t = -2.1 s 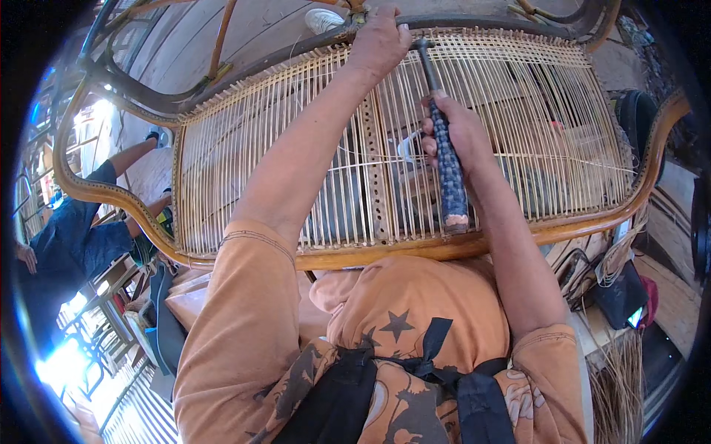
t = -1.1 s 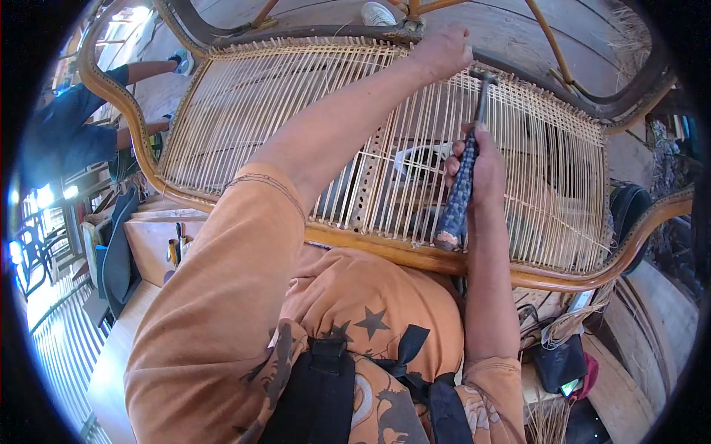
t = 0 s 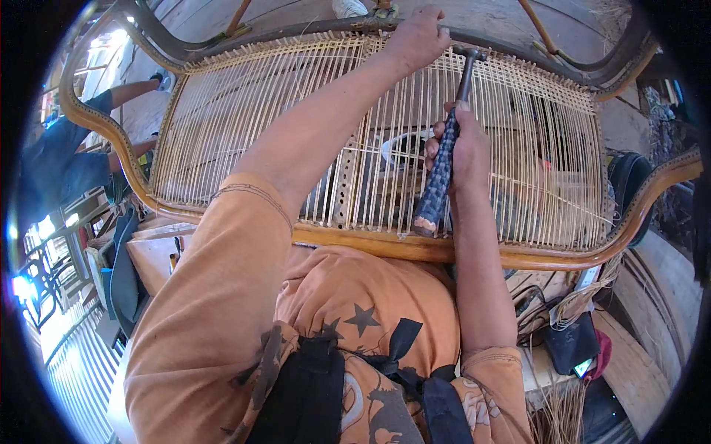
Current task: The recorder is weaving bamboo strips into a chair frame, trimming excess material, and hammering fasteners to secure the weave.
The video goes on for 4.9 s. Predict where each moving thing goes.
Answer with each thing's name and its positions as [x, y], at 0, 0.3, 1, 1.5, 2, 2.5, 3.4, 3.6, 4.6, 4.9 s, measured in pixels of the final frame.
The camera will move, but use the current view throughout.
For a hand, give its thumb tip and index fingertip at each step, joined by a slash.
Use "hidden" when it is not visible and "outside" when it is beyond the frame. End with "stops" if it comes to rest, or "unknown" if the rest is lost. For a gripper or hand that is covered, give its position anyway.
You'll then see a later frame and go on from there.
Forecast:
hammer with black wrapped handle: [449, 139] [449, 137] [452, 139] [449, 136] [517, 189] [545, 332] [529, 300] stops
knife with dark wrapped handle: hidden hidden hidden hidden hidden hidden [501, 296] [500, 274] [464, 103] [432, 83]
long thin bamboo strip: [329, 134] [329, 134] [329, 134] [329, 134] [329, 134] [329, 134] [325, 68] [335, 76] [322, 101] [322, 104]
left hand: [443, 29]/[435, 12] [446, 30]/[439, 15] [453, 32]/[445, 15] [455, 36]/[448, 20] [526, 105]/[531, 80] [484, 196]/[494, 163] [348, 60]/[336, 60] [353, 64]/[347, 66] [369, 70]/[359, 75] [367, 70]/[359, 76]
right hand: [462, 107]/[444, 108] [465, 107]/[448, 108] [468, 108]/[449, 110] [468, 106]/[452, 110] [542, 162]/[516, 151] [540, 325]/[546, 316] [498, 293]/[513, 289] [503, 276]/[522, 267] [474, 83]/[481, 91] [443, 47]/[451, 56]

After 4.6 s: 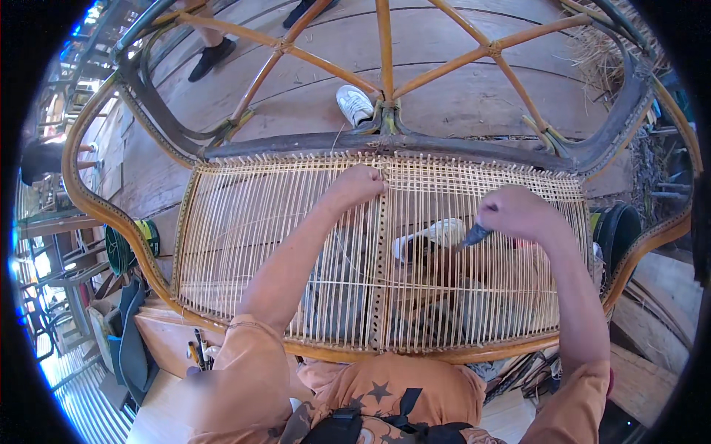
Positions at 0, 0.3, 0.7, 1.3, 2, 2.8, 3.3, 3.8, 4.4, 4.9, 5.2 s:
knife with dark wrapped handle: [475, 234] [449, 219] [424, 191] [537, 213] [511, 364] hidden hidden hidden hidden hidden [523, 368]
large black-handled scissors: [533, 403] [533, 403] [533, 403] [533, 403] [533, 403] [505, 392] [478, 355] [403, 248] [398, 249] [524, 404] [476, 403]
long thin bamboo strip: [342, 222] [343, 225] [340, 237] hidden hidden hidden [341, 229] [340, 227] [339, 227] [341, 234] [334, 224]
left hand: [384, 188]/[374, 191] [382, 189]/[374, 192] [384, 189]/[373, 194] [373, 185]/[368, 187] [361, 169]/[354, 173] [373, 177]/[367, 183] [372, 186]/[369, 187] [373, 188]/[366, 191] [372, 187]/[364, 193] [356, 201]/[351, 198] [366, 188]/[360, 173]
right hand: [486, 217]/[489, 219] [460, 183]/[465, 188] [438, 164]/[444, 168] [554, 257]/[553, 234] [507, 371]/[510, 367] [493, 373]/[501, 371] [479, 282]/[470, 295] [378, 210]/[383, 236] [372, 200]/[379, 224] [514, 392]/[503, 390] [491, 375]/[489, 378]

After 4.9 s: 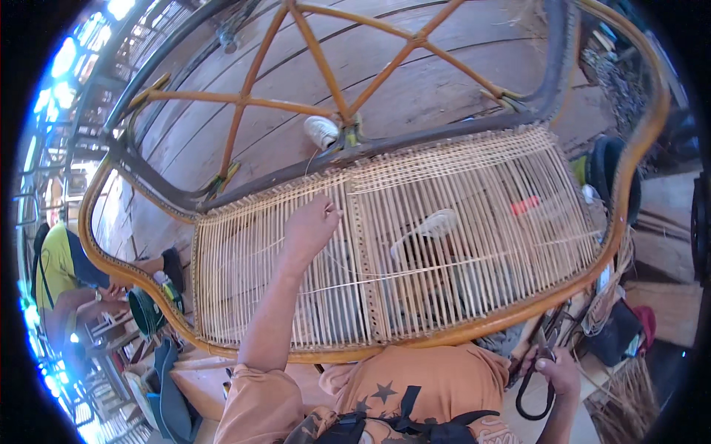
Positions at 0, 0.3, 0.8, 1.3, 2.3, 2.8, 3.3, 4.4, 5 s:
large black-handled scissors: [542, 364] [506, 380] [506, 367] stops
small white-tipped swab stick: hidden hidden hidden hidden hidden hidden [320, 225] [352, 205] [354, 203]
long thin bamboo strip: [329, 246] [324, 238] [315, 225] [306, 211] [305, 213] [437, 268] [310, 268] [313, 209] [320, 209]
left hand: [331, 213]/[328, 212] [341, 201]/[334, 190] [337, 211]/[329, 196] [346, 258]/[340, 245] [347, 258]/[343, 243] [416, 255]/[413, 246] [330, 232]/[339, 228] [355, 215]/[360, 227] [354, 214]/[357, 228]
right hand: [536, 356]/[527, 358] [520, 350]/[520, 355] [633, 228]/[634, 223] [604, 205]/[599, 200] [619, 212]/[616, 207] [617, 239]/[612, 237] [349, 230]/[347, 232] [363, 192]/[360, 180] [365, 195]/[362, 175]

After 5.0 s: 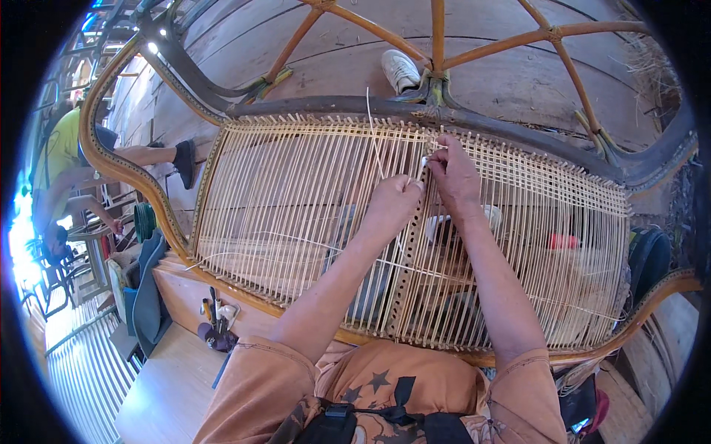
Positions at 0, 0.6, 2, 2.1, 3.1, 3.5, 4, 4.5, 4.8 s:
small white-tipped swab stick: [421, 171] [370, 176] [383, 187] [386, 188] hidden hidden hidden hidden hidden
long thin bamboo strip: [379, 161] [361, 259] [303, 254] [307, 255] [352, 251] [362, 209] [355, 195] [353, 212] [338, 202]
left hand: [417, 184]/[413, 199] [370, 202]/[378, 207] [385, 213]/[397, 209] [392, 215]/[405, 210] [423, 241]/[418, 220] [446, 206]/[429, 181] [451, 196]/[422, 161] [443, 212]/[416, 182] [414, 203]/[407, 179]
right hand: [433, 165]/[439, 143] [438, 163]/[433, 152] [441, 164]/[439, 158] [449, 171]/[445, 164] [620, 304]/[620, 296] [640, 329]/[643, 326] [643, 331]/[646, 320] [511, 221]/[513, 212] [608, 362]/[606, 357]

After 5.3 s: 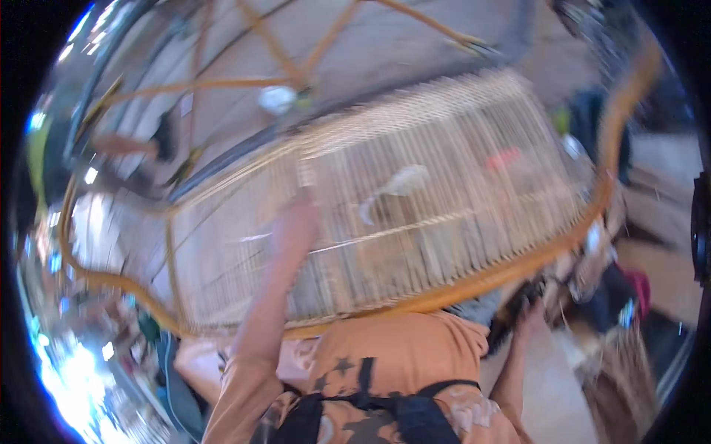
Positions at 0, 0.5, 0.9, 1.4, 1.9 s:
hammer with black wrapped handle: [515, 307] [534, 278] [361, 181] [346, 176] [386, 174]
long thin bamboo strip: [256, 238] [269, 223] [275, 225] [275, 225] [262, 211]
left hand: [309, 207]/[305, 199] [327, 193]/[316, 180] [331, 193]/[317, 186] [326, 195]/[315, 183] [310, 174]/[309, 176]
right hand: [526, 301]/[533, 294] [547, 239]/[546, 232] [366, 181]/[379, 180] [341, 178]/[358, 177] [403, 170]/[409, 167]

